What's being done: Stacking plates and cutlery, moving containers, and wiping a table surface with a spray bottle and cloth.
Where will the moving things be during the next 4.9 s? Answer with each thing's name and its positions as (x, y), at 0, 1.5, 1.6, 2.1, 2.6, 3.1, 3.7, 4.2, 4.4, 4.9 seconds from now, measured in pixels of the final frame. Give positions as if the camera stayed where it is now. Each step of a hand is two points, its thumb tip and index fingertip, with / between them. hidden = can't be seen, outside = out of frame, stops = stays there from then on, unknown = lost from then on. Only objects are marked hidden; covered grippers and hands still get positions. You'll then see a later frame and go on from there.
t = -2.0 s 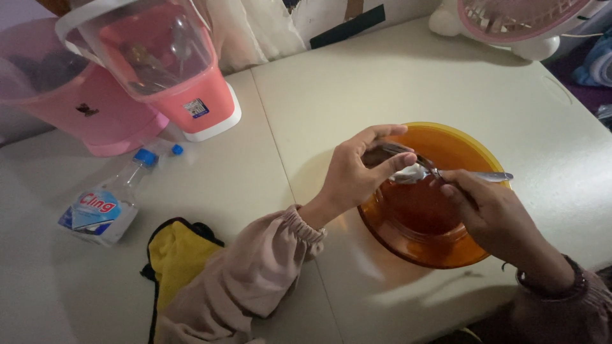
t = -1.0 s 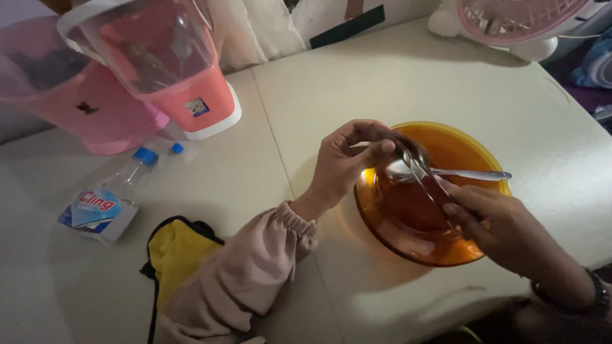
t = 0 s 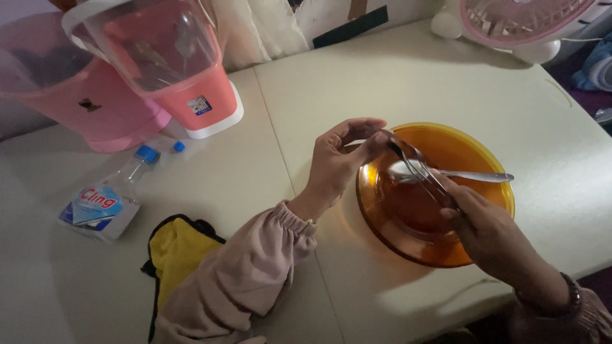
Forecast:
metal fork: (432, 186) (433, 187) (433, 186) (439, 206) (441, 205) (442, 204) (440, 197) (439, 194) (439, 194) (427, 178)
metal spoon: (451, 174) (451, 174) (451, 174) (451, 174) (451, 174) (451, 174) (451, 174) (451, 174) (450, 168) (440, 145)
amber glass plate: (435, 195) (435, 195) (435, 195) (435, 195) (435, 195) (435, 195) (435, 195) (429, 193) (429, 193) (418, 175)
left hand: (380, 139)/(383, 124) (389, 155)/(397, 139) (389, 157)/(399, 141) (391, 207)/(402, 183) (393, 204)/(396, 183) (393, 202)/(392, 184) (397, 206)/(389, 180) (370, 171)/(353, 174) (369, 172)/(354, 172) (358, 157)/(352, 147)
right hand: (444, 212)/(438, 175) (453, 217)/(437, 178) (451, 215)/(437, 174) (471, 226)/(446, 197) (465, 221)/(468, 214) (467, 220)/(467, 209) (472, 212)/(476, 199) (492, 221)/(496, 204) (488, 219)/(496, 205) (479, 196)/(491, 186)

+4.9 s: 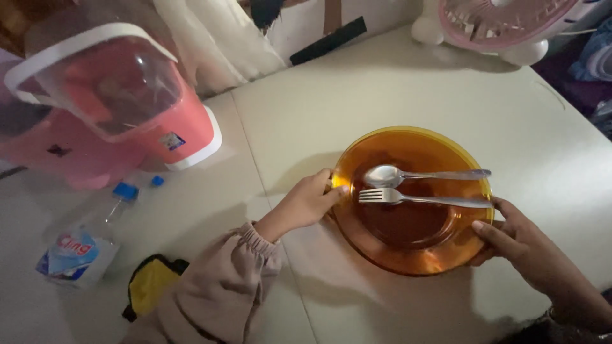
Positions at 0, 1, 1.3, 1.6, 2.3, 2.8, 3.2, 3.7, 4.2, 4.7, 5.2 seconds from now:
metal fork: (424, 200) (372, 83) (367, 65) (369, 63) (356, 69) stops
metal spoon: (427, 175) (368, 59) (363, 44) (366, 43) (354, 54) stops
amber glass plate: (411, 201) (361, 85) (355, 70) (359, 68) (354, 75) stops
coral cutlery container with white handle: (132, 107) (132, 107) (132, 107) (132, 107) (132, 107) (139, 94) (145, 92) (166, 88) (221, 61) (244, 51) (226, 46)
left hand: (346, 188)/(340, 177) (305, 80)/(298, 84) (304, 63)/(300, 74) (308, 62)/(300, 71) (173, 129)/(153, 114) (155, 136)/(114, 103) (161, 137)/(124, 113) (168, 146)/(140, 118) (222, 114)/(183, 71) (236, 105)/(211, 70) (218, 101)/(150, 51)
right hand: (477, 220)/(490, 207) (413, 83)/(410, 73) (407, 64)/(401, 57) (409, 61)/(406, 60) (287, 138)/(278, 96) (174, 128)/(178, 54) (167, 130)/(161, 86) (191, 133)/(184, 96) (240, 109)/(237, 56) (255, 99)/(252, 61) (249, 103)/(235, 55)

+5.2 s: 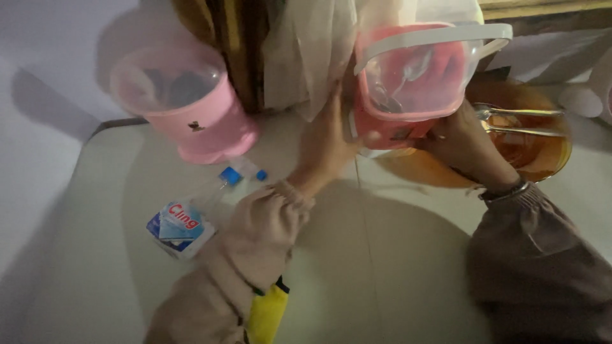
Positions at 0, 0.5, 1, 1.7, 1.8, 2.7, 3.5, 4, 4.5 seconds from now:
light pink oval container with clear lid: (184, 103) (182, 104) (194, 108) (204, 104) (231, 105) (300, 107) stops
clear Cling spray bottle: (197, 212) (197, 212) (197, 212) (197, 212) (197, 212) (197, 212) (197, 212) (185, 256) (190, 264)
yellow cloth with black edging: (268, 312) (268, 312) (268, 312) (268, 312) (268, 312) (268, 312) (268, 312) (263, 318) (358, 254)
left hand: (378, 138)/(337, 75) (194, 121)/(99, 92) (202, 138)/(152, 108) (200, 142)/(141, 104) (223, 146)/(172, 106) (286, 142)/(239, 109) (219, 231)/(192, 176) (192, 261)/(183, 231) (205, 260)/(192, 235)
right hand: (405, 146)/(417, 96) (376, 168)/(395, 136) (224, 141)/(239, 93) (223, 138)/(240, 95) (245, 142)/(264, 99) (310, 138)/(333, 117) outside/(218, 280) outside/(230, 329) (350, 295)/(352, 262)

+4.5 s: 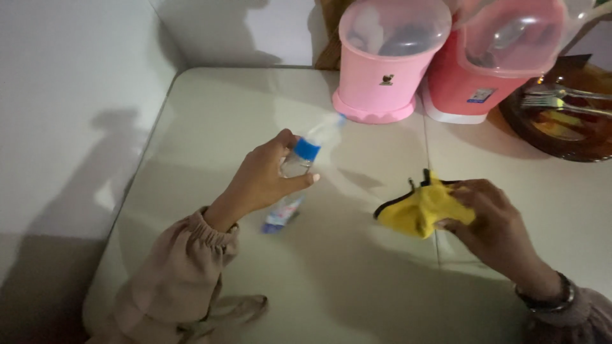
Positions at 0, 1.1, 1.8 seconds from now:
clear Cling spray bottle: (295, 180) (232, 236) (211, 170)
yellow cloth with black edging: (423, 206) (409, 209) (397, 216)
left hand: (314, 176)/(297, 155) (269, 185)/(271, 187) (236, 132)/(237, 144)
right hand: (441, 226)/(449, 197) (420, 218)/(430, 192) (404, 218)/(413, 195)

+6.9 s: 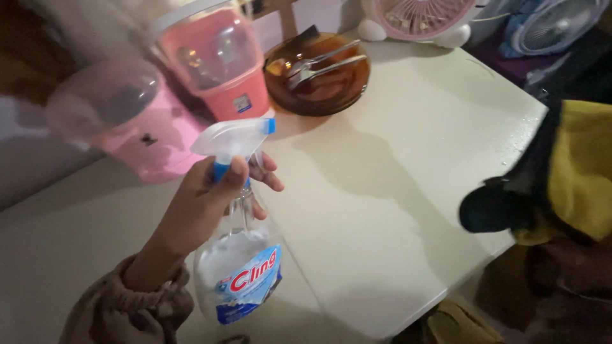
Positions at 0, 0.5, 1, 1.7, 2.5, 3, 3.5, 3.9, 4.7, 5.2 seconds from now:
clear Cling spray bottle: (237, 234) (171, 155) (176, 132) (173, 132) (159, 136) stops
yellow cloth with black edging: hidden (426, 155) (426, 163) (385, 166) (267, 189) (276, 174) (272, 182) (291, 173) (280, 165) (259, 212)
left hand: (245, 159)/(272, 160) (166, 131)/(162, 121) (188, 109)/(147, 84) (183, 117)/(106, 86) (277, 210)/(262, 179) (237, 202)/(235, 192) (267, 233)/(220, 180) (220, 219)/(220, 199) (165, 206)/(163, 197) (261, 194)/(239, 166)

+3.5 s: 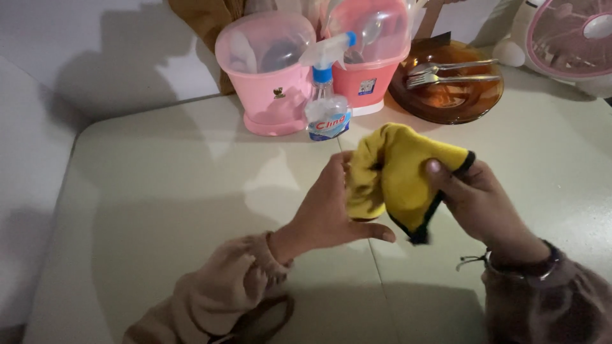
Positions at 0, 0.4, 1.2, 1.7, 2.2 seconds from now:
yellow cloth with black edging: (404, 178) (422, 176) (419, 164) (386, 202) (417, 212)
left hand: (389, 225)/(360, 158) (335, 193)/(335, 174) (296, 163)/(293, 154) (404, 186)/(382, 151) (387, 247)/(386, 200)
right hand: (434, 164)/(419, 156) (500, 127)/(487, 127) (537, 138)/(519, 135) (417, 197)/(402, 172) (443, 212)/(434, 187)

